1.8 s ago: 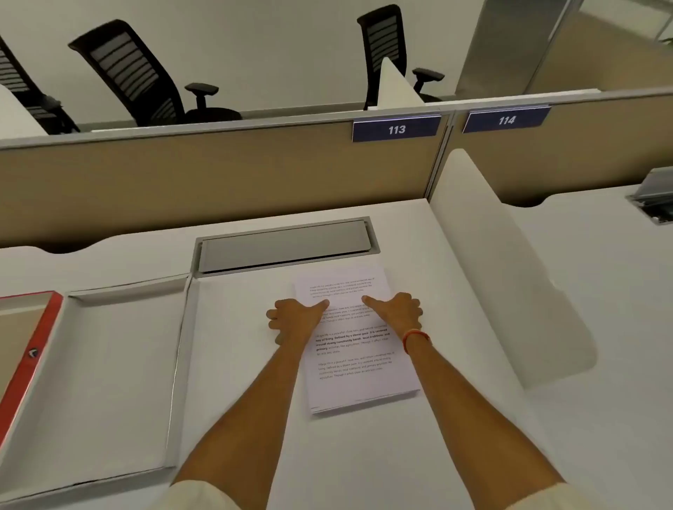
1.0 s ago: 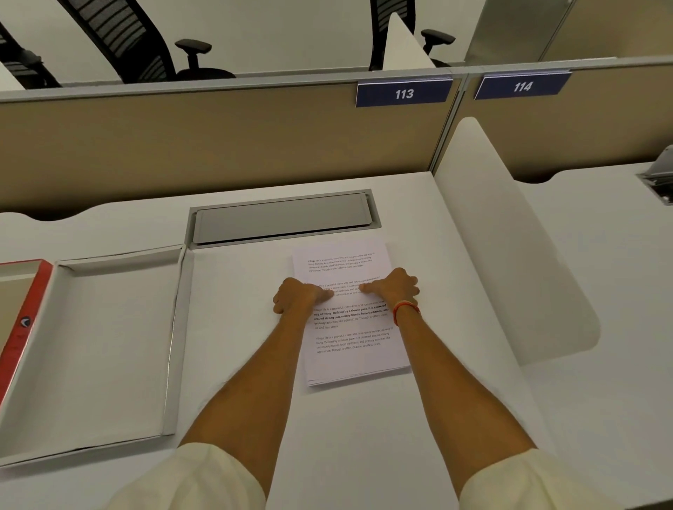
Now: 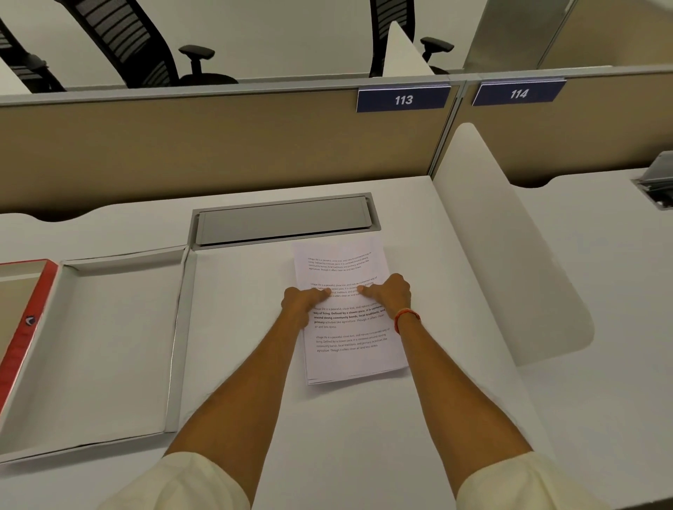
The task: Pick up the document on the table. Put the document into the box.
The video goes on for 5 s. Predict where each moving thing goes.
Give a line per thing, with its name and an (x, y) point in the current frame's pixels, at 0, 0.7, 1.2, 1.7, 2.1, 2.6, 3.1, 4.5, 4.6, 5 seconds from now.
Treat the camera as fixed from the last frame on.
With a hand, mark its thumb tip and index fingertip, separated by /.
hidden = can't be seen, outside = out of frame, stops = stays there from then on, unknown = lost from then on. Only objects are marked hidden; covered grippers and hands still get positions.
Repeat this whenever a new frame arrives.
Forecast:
stack of printed white paper: (348, 307) (347, 234) (346, 260) (344, 260) (342, 258) (338, 251) (306, 234) (81, 306) (84, 312) (110, 331)
left hand: (335, 292)/(313, 295) (322, 232)/(303, 219) (323, 259)/(301, 237) (320, 262)/(297, 236) (320, 260)/(298, 235) (310, 254)/(294, 237) (270, 224)/(253, 212) (34, 297)/(31, 285) (39, 301)/(38, 285) (74, 321)/(77, 312)
right hand: (360, 287)/(375, 289) (367, 227)/(392, 215) (364, 256)/(389, 233) (362, 254)/(385, 229) (360, 251)/(382, 228) (363, 242)/(380, 229) (331, 216)/(350, 209) (100, 285)/(134, 275) (102, 290)/(135, 280) (124, 313)/(155, 305)

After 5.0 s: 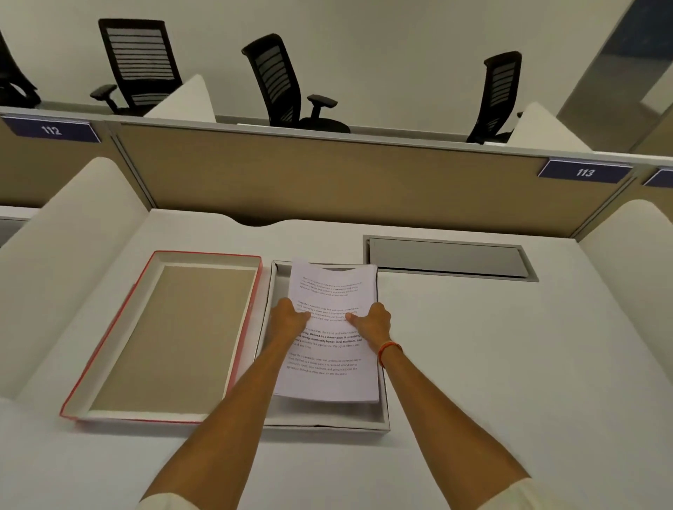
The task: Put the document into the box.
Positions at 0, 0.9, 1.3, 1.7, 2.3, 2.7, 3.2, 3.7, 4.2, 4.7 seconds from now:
stack of printed white paper: (330, 329) (324, 336) stops
left hand: (310, 315)/(302, 307) (297, 325)/(296, 327) (295, 328)/(293, 324) (293, 329)/(286, 322) (287, 341)/(285, 330) (286, 336)/(284, 328) (301, 348)/(295, 352) (301, 370)/(310, 366) (298, 376)/(307, 382) (303, 373)/(310, 378)
right hand: (347, 315)/(363, 313) (350, 326)/(354, 323) (357, 330)/(359, 324) (359, 333)/(362, 326) (368, 338)/(366, 332) (368, 335)/(366, 332) (349, 273)/(343, 265) (329, 272)/(324, 276) (331, 280)/(323, 282) (333, 281)/(321, 280)

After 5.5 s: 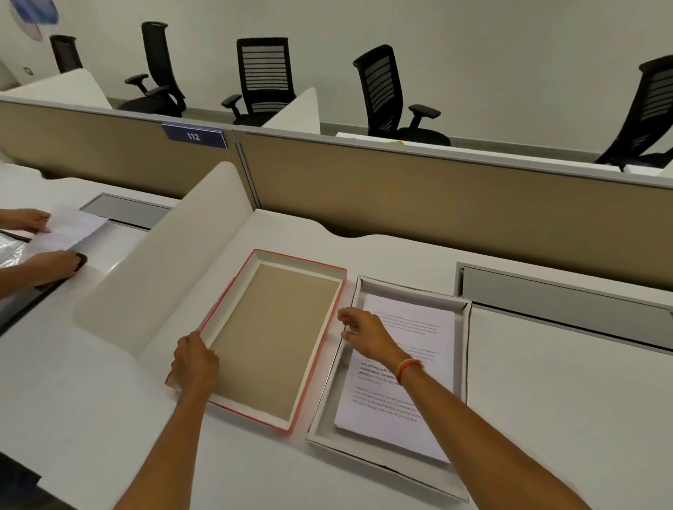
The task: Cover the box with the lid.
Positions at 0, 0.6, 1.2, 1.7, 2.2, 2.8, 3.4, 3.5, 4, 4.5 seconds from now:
red and gold box lid: (269, 334) (263, 330) (289, 314) (338, 319) (333, 320) (388, 356) (396, 367) stops
left hand: (208, 354)/(196, 340) (194, 329)/(190, 331) (258, 313)/(237, 291) (289, 307)/(288, 321) (301, 327)/(317, 351) (338, 339)/(336, 332) (349, 343)/(343, 328) (348, 342)/(343, 327) (345, 346)/(336, 329) (340, 353)/(351, 320)
right hand: (342, 334)/(339, 313) (308, 371)/(310, 356) (307, 275)/(307, 287) (324, 277)/(357, 268) (345, 288)/(369, 275) (458, 356)/(459, 370) (468, 371)/(474, 397) (467, 371)/(475, 398) (464, 369)/(469, 364) (456, 371)/(466, 343)

